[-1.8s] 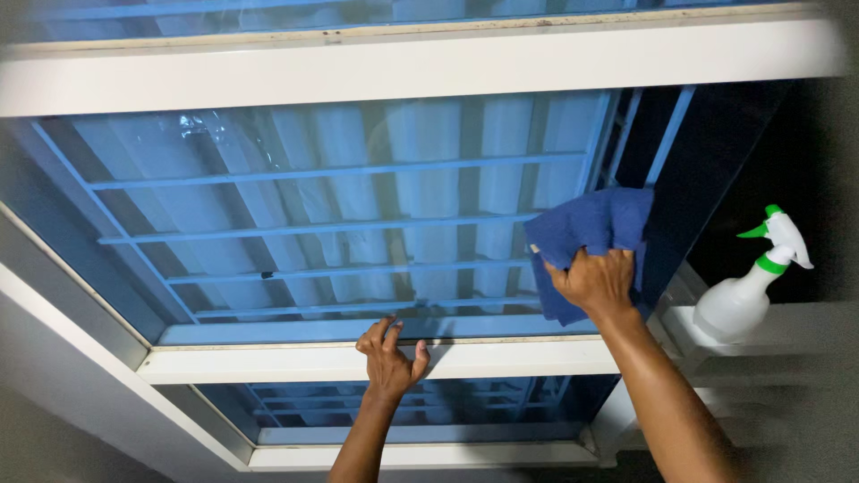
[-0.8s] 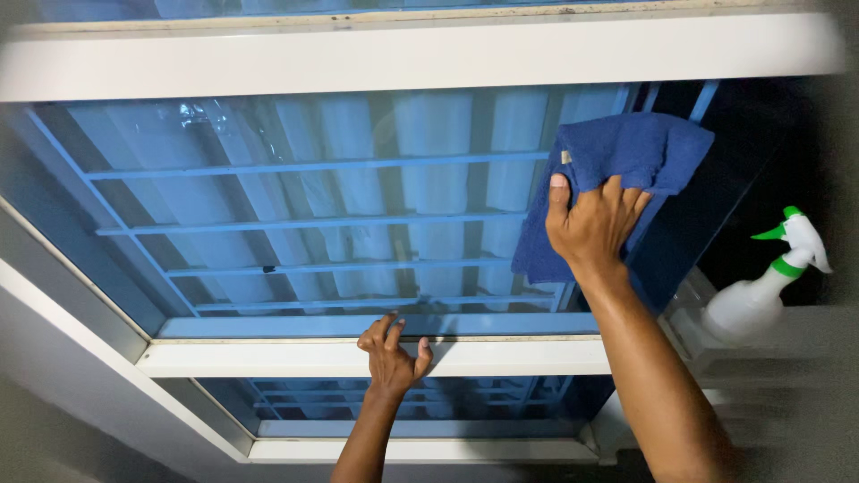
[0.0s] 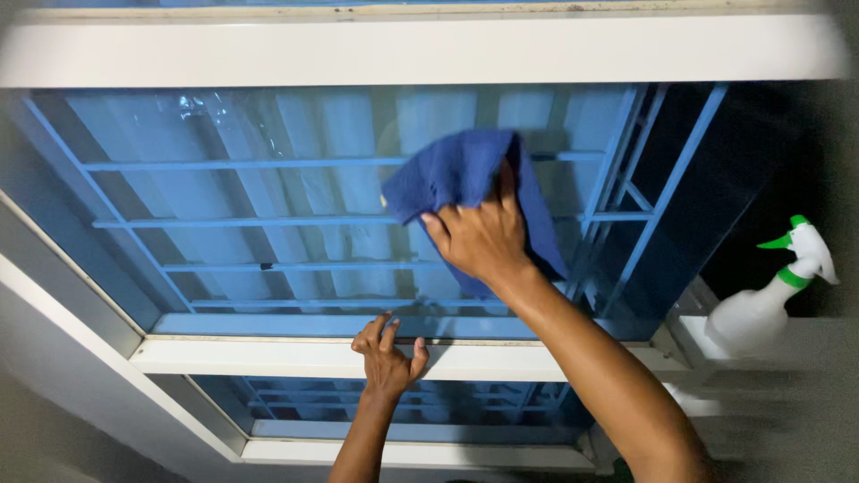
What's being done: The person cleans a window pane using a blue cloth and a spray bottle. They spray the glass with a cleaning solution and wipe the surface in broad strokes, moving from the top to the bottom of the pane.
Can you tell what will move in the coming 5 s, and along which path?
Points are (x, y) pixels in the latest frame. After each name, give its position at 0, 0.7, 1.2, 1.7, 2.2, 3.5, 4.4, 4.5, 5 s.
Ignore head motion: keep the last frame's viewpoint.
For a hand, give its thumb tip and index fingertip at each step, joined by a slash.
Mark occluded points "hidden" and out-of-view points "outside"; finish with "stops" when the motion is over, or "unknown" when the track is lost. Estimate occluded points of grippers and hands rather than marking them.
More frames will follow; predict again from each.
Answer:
blue cloth: (472, 195) (481, 180) (610, 164) (527, 249) (463, 179) (442, 247) (411, 218) (437, 216) (332, 202)
white spray bottle with green trigger: (761, 303) (761, 303) (761, 303) (761, 303) (761, 303) (770, 308) (769, 317) (725, 305) (555, 301)
left hand: (419, 334)/(395, 319) (416, 330)/(393, 313) (419, 326)/(394, 311) (407, 322)/(386, 304) (477, 264)/(469, 230) (486, 249)/(476, 225) (468, 224)/(455, 199) (486, 228)/(473, 195) (395, 197)/(383, 181)
right hand: (435, 217)/(449, 191) (442, 196)/(458, 175) (544, 168)/(569, 155) (485, 256)/(495, 221) (476, 220)/(463, 188) (761, 292)/(798, 294) (767, 297)/(792, 285) (718, 284)/(748, 267) (537, 256)/(551, 244)

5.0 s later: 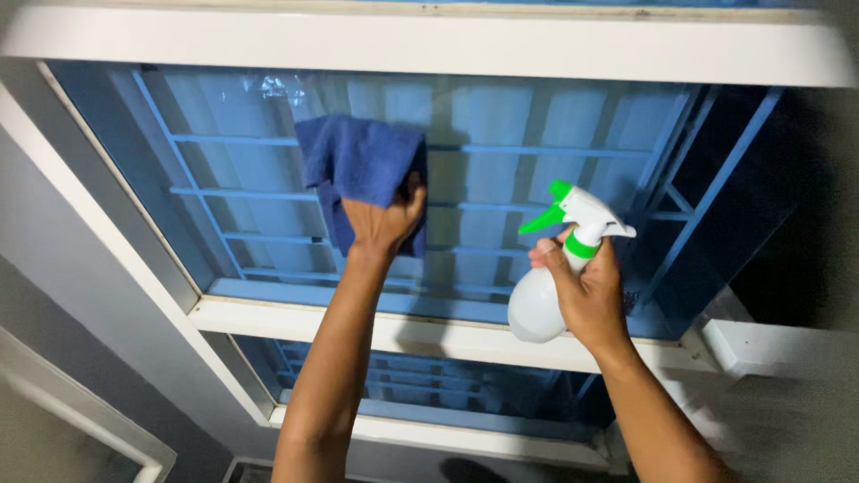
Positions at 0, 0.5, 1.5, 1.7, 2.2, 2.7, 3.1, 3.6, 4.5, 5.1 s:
blue cloth: (365, 172) (346, 154) (415, 154) (404, 141) (427, 133) (351, 150) (385, 149) (382, 225) (370, 246) (334, 240)
white spray bottle with green trigger: (558, 275) (527, 260) (535, 277) (533, 258) (514, 253) (526, 283) (542, 302) (513, 309) (499, 322) (426, 318)
left hand: (422, 176)/(414, 160) (400, 163)/(388, 141) (455, 175)/(442, 132) (448, 162)/(428, 111) (449, 157)/(433, 123) (394, 136)/(373, 110) (427, 173)/(399, 104) (413, 190)/(373, 152) (407, 246)/(383, 227) (364, 240)/(345, 248)
right hand: (547, 240)/(562, 232) (525, 218)/(535, 219) (538, 235)/(550, 221) (533, 217)/(552, 198) (516, 203)/(518, 209) (523, 240)/(527, 246) (547, 265)/(550, 255) (510, 252)/(515, 226) (496, 254)/(493, 240) (429, 239)/(435, 211)

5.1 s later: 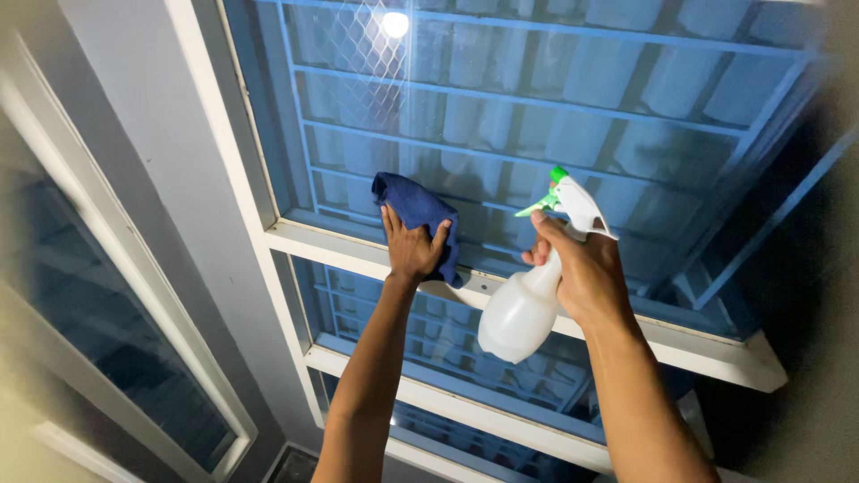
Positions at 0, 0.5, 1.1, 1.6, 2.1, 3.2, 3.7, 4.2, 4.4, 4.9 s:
blue cloth: (419, 221) (415, 237) (413, 242) (421, 254) (511, 165) (575, 262) (649, 273) (448, 250) (397, 238) (345, 216)
white spray bottle with green trigger: (537, 282) (489, 246) (459, 269) (640, 327) (680, 340) (776, 466) outside (681, 437) (629, 398) (535, 337)
left hand: (448, 224)/(425, 231) (446, 245)/(426, 229) (439, 254)/(418, 229) (454, 255)/(432, 253) (557, 182)/(526, 167) (616, 281)/(608, 248) (682, 294)/(683, 267) (469, 253)/(451, 234) (415, 233)/(388, 217) (360, 199)/(334, 190)
right hand: (538, 217)/(542, 196) (472, 195)/(473, 181) (445, 223)/(458, 204) (645, 267)/(657, 253) (680, 281)/(685, 267) (781, 402)/(782, 389) (765, 431)/(767, 426) (665, 383)/(669, 361) (607, 348)/(614, 328) (508, 287)/(514, 267)

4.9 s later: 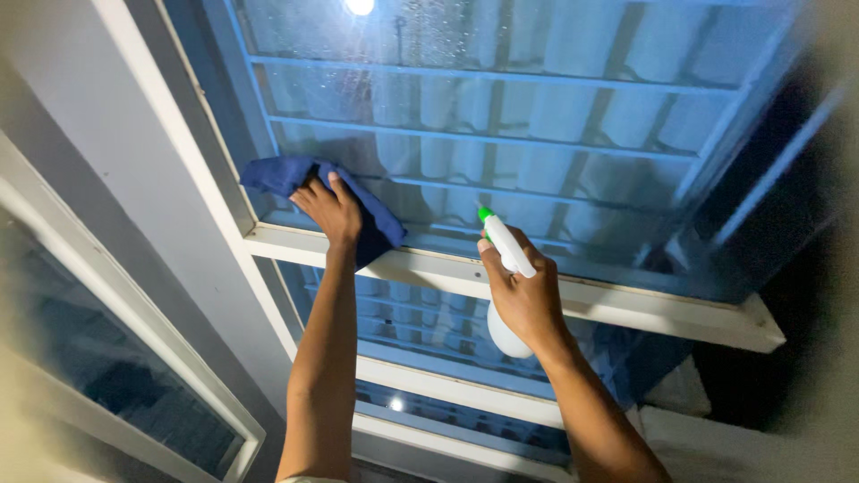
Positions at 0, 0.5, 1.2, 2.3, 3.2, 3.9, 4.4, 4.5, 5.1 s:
blue cloth: (322, 195) (291, 118) (366, 110) (483, 171) (642, 141) (712, 208) (704, 452) (666, 459) (606, 446)
white spray bottle with green trigger: (510, 293) (508, 324) (493, 354) (548, 444) (662, 482) (735, 453) (755, 394) (736, 391) (710, 398)
left hand: (334, 176)/(307, 169) (324, 107)/(296, 94) (405, 106)/(379, 88) (527, 178)/(499, 162) (693, 153)/(658, 140) (737, 222)/(746, 195) (671, 391)/(685, 395) (636, 404)/(653, 414) (591, 404)/(609, 422)
right hand: (480, 246)/(486, 227) (497, 288)/(503, 267) (492, 323)/(500, 311) (544, 413)/(549, 410) (675, 460)/(680, 464) (758, 450)/(752, 442) (750, 393)/(752, 393) (732, 378)/(738, 374) (708, 393)/(716, 388)

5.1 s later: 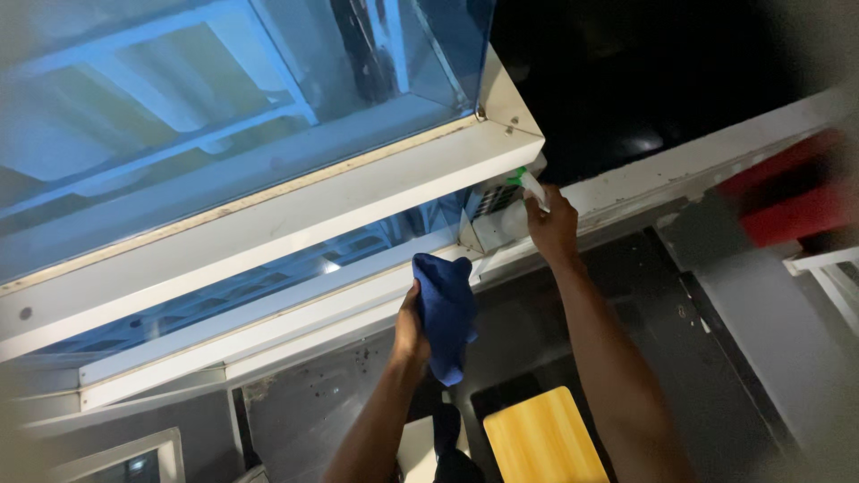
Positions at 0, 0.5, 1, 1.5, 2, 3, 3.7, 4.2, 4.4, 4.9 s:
blue cloth: (446, 311) (477, 290) (492, 266) (425, 204) outside hidden outside hidden outside outside
white spray bottle with green trigger: (521, 209) (539, 206) (532, 222) (521, 248) (504, 291) stops
left hand: (413, 281)/(445, 280) (447, 258)/(473, 257) (437, 226)/(482, 206) (310, 120)/(369, 104) (66, 83)/(68, 54) (113, 223)/(17, 201) (124, 213)/(38, 185) (119, 221)/(17, 193) (116, 217)/(17, 189) (126, 209)/(37, 178)
right hand: (525, 196)/(532, 184) (533, 210)/(562, 180) (536, 247)/(551, 195) (471, 140)/(467, 128) outside unknown

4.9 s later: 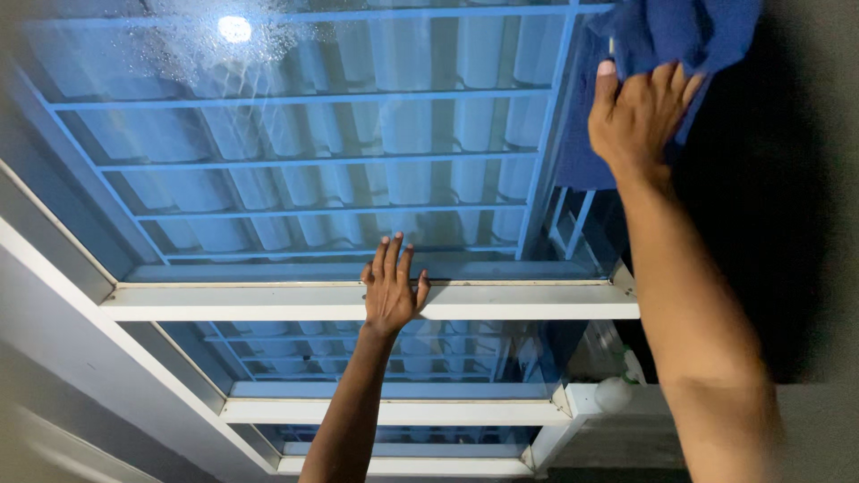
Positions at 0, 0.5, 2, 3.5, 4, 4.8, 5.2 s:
blue cloth: (651, 74) (644, 74) (623, 139) (585, 183) (568, 220) (585, 134) (521, 189)
left hand: (421, 270)/(407, 245) (517, 279)/(512, 248) (506, 278)/(501, 251) (471, 267)/(465, 236) (468, 267)/(458, 237) (437, 266)/(430, 236) (437, 264)/(430, 237)
right hand: (600, 74)/(625, 61) (593, 89)/(619, 69) (580, 123)/(609, 98) (557, 185)/(578, 158) (529, 213)/(545, 189) (536, 152)/(555, 144) (483, 192)/(500, 168)

